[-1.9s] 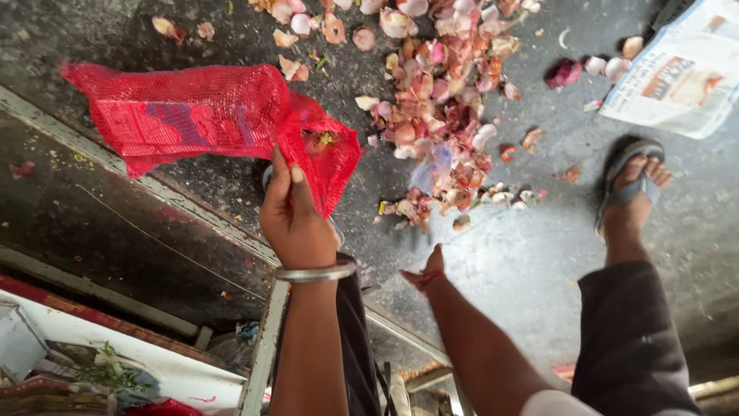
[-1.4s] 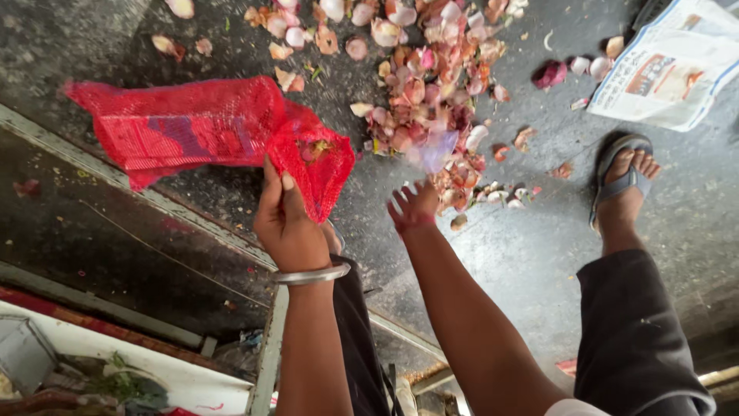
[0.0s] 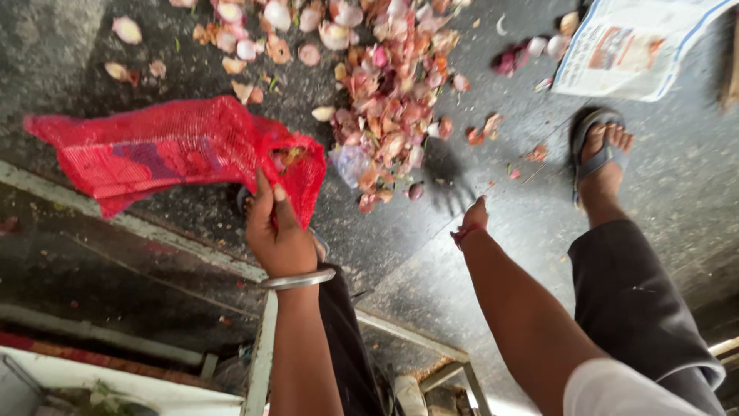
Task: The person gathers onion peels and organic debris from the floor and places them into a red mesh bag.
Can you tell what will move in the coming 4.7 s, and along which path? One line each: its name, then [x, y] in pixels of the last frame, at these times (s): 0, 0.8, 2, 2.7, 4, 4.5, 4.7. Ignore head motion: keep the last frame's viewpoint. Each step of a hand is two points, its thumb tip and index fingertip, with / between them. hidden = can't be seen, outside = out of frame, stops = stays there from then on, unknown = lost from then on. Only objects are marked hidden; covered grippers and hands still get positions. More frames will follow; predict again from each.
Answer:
red mesh bag: [185, 150] [224, 140] [191, 123] [170, 133] [0, 221] outside outside
pile of onion peels: [387, 104] [388, 93] [400, 69] [379, 58] [288, 56] [246, 60] [258, 79]
left hand: [278, 195]/[264, 174] [284, 175]/[270, 151] [285, 143]/[272, 126] [261, 155]/[247, 136] outside outside outside
right hand: [481, 195]/[465, 203] [470, 124]/[497, 115] outside outside outside outside outside

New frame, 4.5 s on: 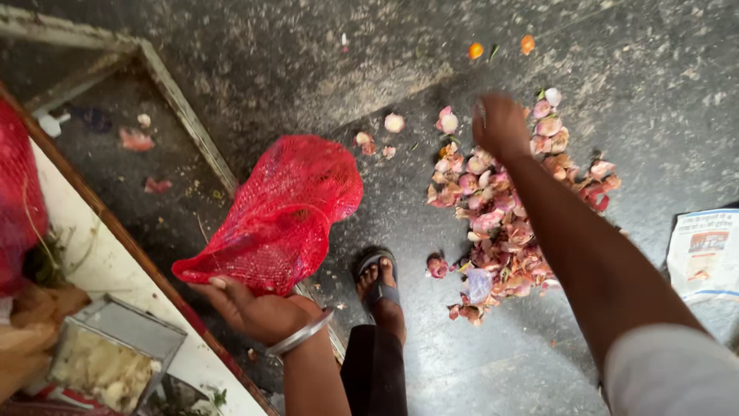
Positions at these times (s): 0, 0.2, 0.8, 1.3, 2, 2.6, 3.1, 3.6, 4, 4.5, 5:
red mesh bag: [281, 217] [280, 220] [283, 227] [289, 227] [318, 201] [394, 213] [434, 229] [425, 235] [407, 237] [385, 229] [379, 225]
pile of onion peels: [514, 214] [499, 220] [506, 212] [523, 210] [524, 231] [513, 236] [510, 238] [506, 240] [528, 257] [547, 263] [547, 263]
left hand: [213, 281]/[189, 275] [206, 286]/[184, 280] [200, 298]/[181, 283] [201, 343]/[207, 272] [226, 291]/[231, 222] [357, 287]/[331, 220] [467, 284]/[439, 255] [468, 294]/[437, 263] [471, 304]/[443, 267] [467, 294]/[461, 275] [427, 278]/[417, 262]
right hand: [471, 116]/[478, 99] [453, 72]/[477, 35] [458, 94]/[494, 65] [377, 164]/[347, 144] [512, 67]/[532, 32] [548, 219]/[550, 211] [496, 273]/[521, 229] [513, 252]/[516, 229] [561, 255]/[556, 245] [436, 245]/[431, 243] [410, 229]/[403, 231]

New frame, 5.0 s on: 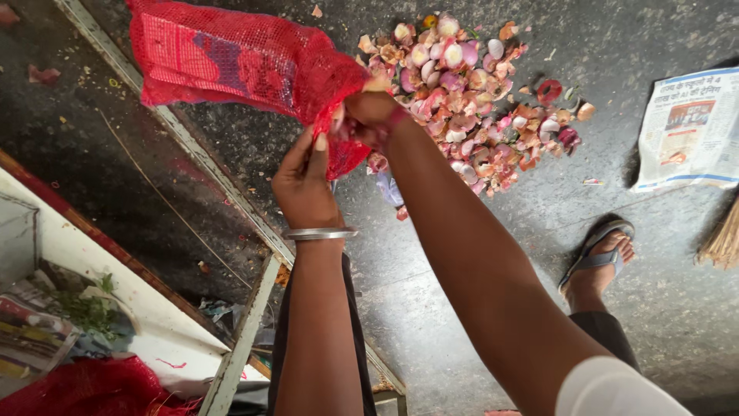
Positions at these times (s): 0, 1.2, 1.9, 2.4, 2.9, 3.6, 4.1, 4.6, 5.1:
red mesh bag: [254, 69] [262, 69] [295, 71] [262, 57] [219, 49] [243, 50] [243, 45] [264, 54] [258, 64]
pile of onion peels: [468, 110] [468, 130] [483, 139] [498, 122] [498, 122] [498, 122] [498, 122] [498, 122] [487, 130]
left hand: [325, 139]/[316, 123] [269, 137]/[271, 120] [345, 136]/[339, 121] [358, 123]/[346, 100] [330, 120]/[339, 100] [339, 108]/[346, 94] [325, 110]/[340, 106] [358, 128]/[373, 126] [259, 136]/[249, 130]
right hand: [333, 104]/[326, 108] [431, 93]/[429, 60] [479, 94]/[481, 86] [436, 93]/[433, 74] [339, 104]/[344, 78] [359, 122]/[344, 106] [339, 106]/[331, 97] [338, 102]/[328, 87] [433, 97]/[433, 73]

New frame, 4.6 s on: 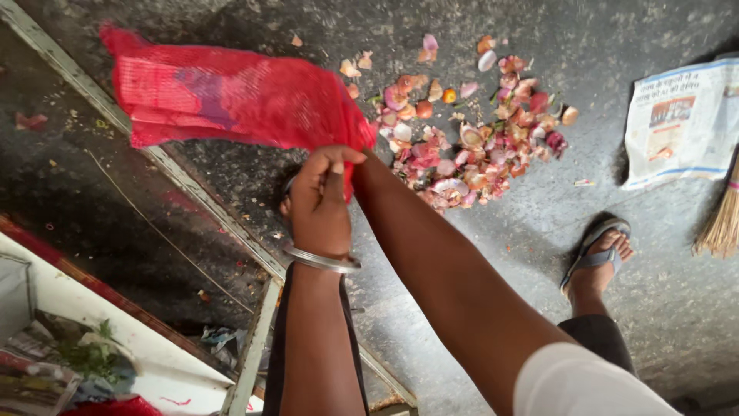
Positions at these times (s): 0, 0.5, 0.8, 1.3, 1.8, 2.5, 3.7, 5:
red mesh bag: [242, 98] [236, 112] [233, 111] [189, 102] [209, 105] [256, 101] [292, 128] [209, 141]
pile of onion peels: [479, 139] [473, 144] [480, 138] [468, 136] [477, 139] [482, 143] [482, 149] [496, 182]
left hand: [343, 160]/[357, 157] [244, 180]/[233, 176] [226, 190]/[214, 189] [182, 176]/[166, 170] [212, 165]/[198, 157] [287, 157]/[279, 149] [381, 210]/[377, 206] [334, 192]/[323, 188]
right hand: [324, 128]/[313, 113] [417, 115]/[415, 92] [360, 113]/[335, 66] [374, 93]/[360, 72] [383, 205]/[360, 188] [348, 217]/[326, 190] [441, 184]/[451, 183] [305, 139]/[297, 145]

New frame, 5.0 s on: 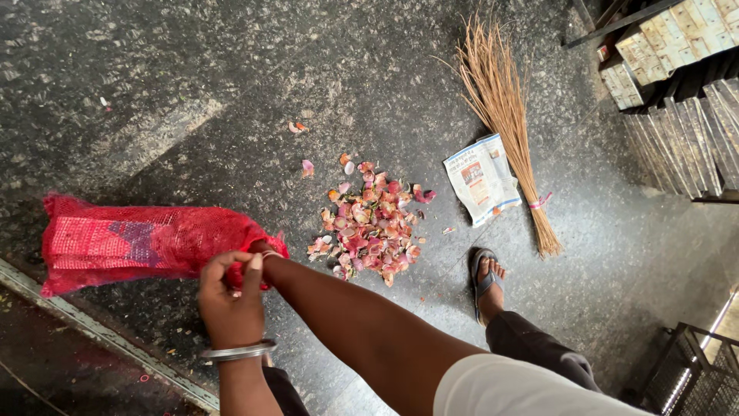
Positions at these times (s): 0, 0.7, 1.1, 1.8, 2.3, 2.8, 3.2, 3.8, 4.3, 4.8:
red mesh bag: [156, 243] [147, 246] [148, 244] [203, 223] [226, 218] [207, 227] [193, 221] [203, 220] stops
pile of onion peels: [372, 225] [372, 225] [372, 225] [373, 215] [371, 210] [375, 205] [373, 199] [373, 199] [369, 208] [367, 218]
left hand: [260, 259]/[250, 260] [243, 266]/[232, 266] [235, 268]/[226, 269] [284, 255]/[273, 253] [303, 257]/[294, 257] [280, 267]/[271, 260] [265, 252]/[260, 242] [260, 247]/[257, 239] [268, 253]/[259, 244] [270, 254]/[262, 245]
right hand: [224, 254]/[217, 262] [240, 272]/[252, 266] [233, 287]/[242, 282] [367, 241]/[382, 224] [334, 247]/[356, 224] [361, 234]/[355, 222] [261, 261]/[255, 256] [268, 248]/[260, 236] [339, 245]/[333, 235] [330, 273]/[328, 271]

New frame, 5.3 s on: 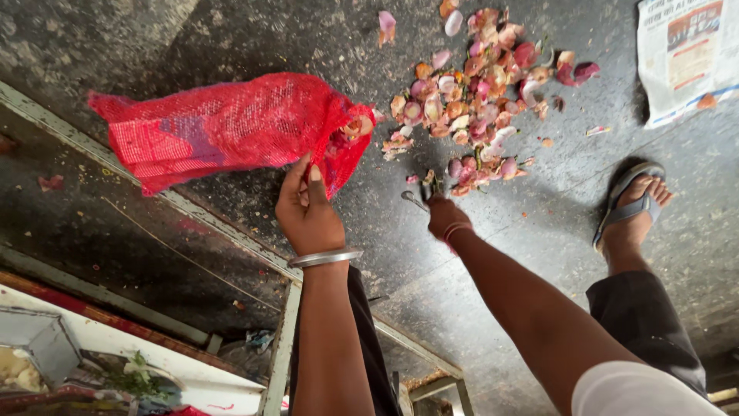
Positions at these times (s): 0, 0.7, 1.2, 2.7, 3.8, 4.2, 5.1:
red mesh bag: [237, 129] [249, 126] [254, 124] [254, 117] [218, 122] [237, 112] [257, 124]
pile of onion peels: [479, 98] [480, 98] [474, 100] [472, 92] [440, 95] [463, 99] [474, 99]
left hand: [315, 169]/[310, 155] [334, 176]/[330, 160] [338, 174]/[333, 157] [267, 167]/[272, 158] [261, 163]/[266, 153] [287, 163]/[289, 153] [318, 171]/[309, 162]
right hand: [437, 211]/[428, 196] [452, 164]/[440, 146] [472, 197]/[462, 183] [580, 46]/[610, 46] [386, 40]/[387, 31] [474, 78]/[473, 44] [468, 68]/[470, 43]

